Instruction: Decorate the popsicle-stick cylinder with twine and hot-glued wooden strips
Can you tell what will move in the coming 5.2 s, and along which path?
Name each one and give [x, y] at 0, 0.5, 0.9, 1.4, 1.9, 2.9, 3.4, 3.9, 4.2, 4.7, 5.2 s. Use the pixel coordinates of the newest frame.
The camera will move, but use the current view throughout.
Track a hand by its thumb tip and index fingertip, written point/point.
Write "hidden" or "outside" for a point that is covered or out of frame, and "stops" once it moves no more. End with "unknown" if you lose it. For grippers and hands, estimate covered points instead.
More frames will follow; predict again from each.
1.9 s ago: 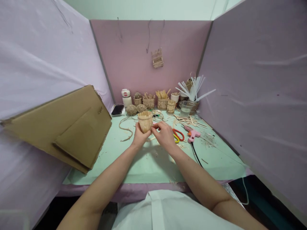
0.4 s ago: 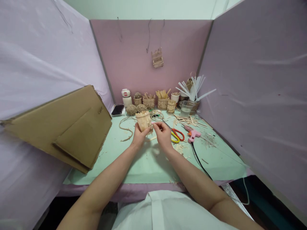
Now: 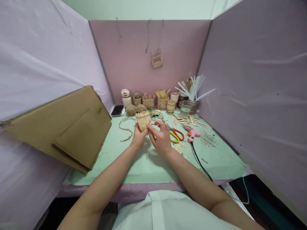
popsicle-stick cylinder with twine: [143, 121] [143, 121] [143, 121] [144, 121] [146, 122] [147, 123] [150, 124] stops
left hand: [150, 127]/[143, 122] [150, 126]/[144, 122] [149, 126]/[144, 121] [150, 126]/[144, 122] [151, 128]/[145, 122] [147, 123]/[149, 122] [153, 131]/[153, 123] [153, 130]/[152, 124] [156, 133]/[153, 125] [155, 131]/[154, 125] [154, 130]/[151, 124]
right hand: [151, 131]/[146, 125] [152, 131]/[147, 123] [153, 131]/[149, 122] [151, 131]/[148, 124] [153, 129]/[151, 124] [159, 127]/[156, 125] [157, 128]/[157, 129] [157, 128]/[159, 126] [159, 127]/[162, 125] [158, 127]/[161, 125] [153, 130]/[153, 131]

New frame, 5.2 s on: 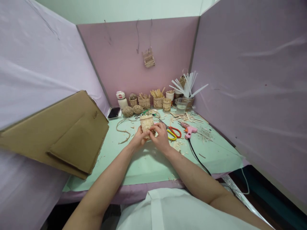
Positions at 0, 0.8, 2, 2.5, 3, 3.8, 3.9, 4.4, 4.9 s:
pink hot glue gun: [189, 130] [189, 130] [189, 130] [189, 130] [189, 130] [189, 130] [189, 130] [188, 129] [186, 117]
left hand: [150, 130]/[147, 124] [149, 128]/[147, 124] [144, 126]/[149, 124] [143, 126]/[148, 124] [142, 125]/[147, 124] [149, 128]/[149, 125] [149, 128]/[149, 125] [149, 128]/[146, 125] [147, 126]/[147, 125]
right hand: [150, 130]/[149, 131] [152, 129]/[150, 130] [148, 134]/[145, 131] [148, 135]/[145, 130] [154, 130]/[152, 127] [150, 131]/[149, 131] [153, 129]/[152, 128] [186, 130]/[191, 135] [185, 122]/[187, 121]

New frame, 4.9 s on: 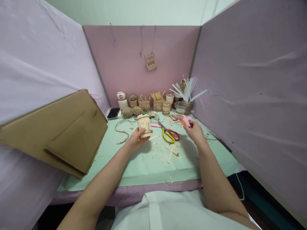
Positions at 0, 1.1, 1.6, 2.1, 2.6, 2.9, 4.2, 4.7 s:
pink hot glue gun: [185, 121] [165, 129] [165, 129] [164, 129] [164, 129] [165, 129] [185, 130] [185, 132]
right hand: [184, 126]/[185, 124] [162, 132]/[163, 135] [161, 132]/[162, 136] [161, 132]/[162, 135] [161, 133]/[162, 135] [161, 133]/[162, 135] [184, 133]/[184, 135] [153, 130]/[153, 131]

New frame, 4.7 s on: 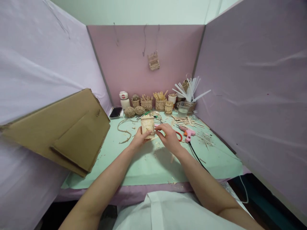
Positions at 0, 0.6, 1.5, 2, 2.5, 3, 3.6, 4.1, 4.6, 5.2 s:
popsicle-stick cylinder with twine: [148, 127] [149, 128] [151, 130] [151, 130] [150, 131] [150, 132] [152, 132] [153, 132] [152, 132] [151, 131]
left hand: [152, 129]/[148, 126] [152, 130]/[149, 126] [154, 132]/[152, 127] [153, 130]/[152, 128] [150, 128]/[150, 126] [151, 129]/[151, 127] [150, 129]/[154, 127] unknown

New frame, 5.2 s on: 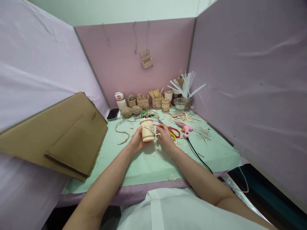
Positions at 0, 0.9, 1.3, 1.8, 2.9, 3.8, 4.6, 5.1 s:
popsicle-stick cylinder with twine: [148, 130] [149, 130] [148, 130] [147, 129] [146, 126] [143, 125] [146, 128] [144, 125]
left hand: [143, 126]/[153, 128] [145, 127]/[153, 129] [149, 131]/[153, 128] [150, 132]/[151, 127] [139, 127]/[150, 125] [140, 130]/[147, 127] [140, 131]/[149, 129] [146, 130]/[145, 124]
right hand: [156, 127]/[157, 127] [154, 130]/[156, 127] [151, 133]/[155, 128] [151, 133]/[154, 128] [152, 133]/[155, 128] [150, 135]/[154, 127] [152, 132]/[152, 129] [152, 131]/[156, 127]

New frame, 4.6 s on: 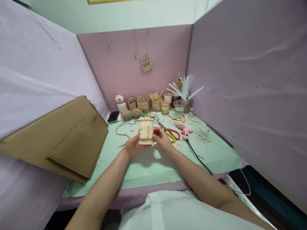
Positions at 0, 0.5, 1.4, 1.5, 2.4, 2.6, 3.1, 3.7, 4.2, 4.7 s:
popsicle-stick cylinder with twine: [146, 130] [144, 127] [140, 127] stops
pink hot glue gun: [186, 130] [186, 130] [183, 130] [183, 131] [165, 124] [160, 130] [157, 136] [158, 137] stops
left hand: [140, 133]/[149, 131] [146, 132]/[145, 127] [143, 129]/[143, 126] [142, 129]/[143, 126] [140, 127]/[142, 126] [139, 127]/[142, 126] [139, 128]/[142, 125] [143, 131]/[141, 126] stops
right hand: [151, 134]/[152, 132] [152, 133]/[156, 129] [183, 135]/[187, 140] [184, 134]/[187, 140] [163, 128]/[167, 127] [158, 136]/[161, 133] [156, 141]/[154, 135] [158, 141]/[157, 135] stops

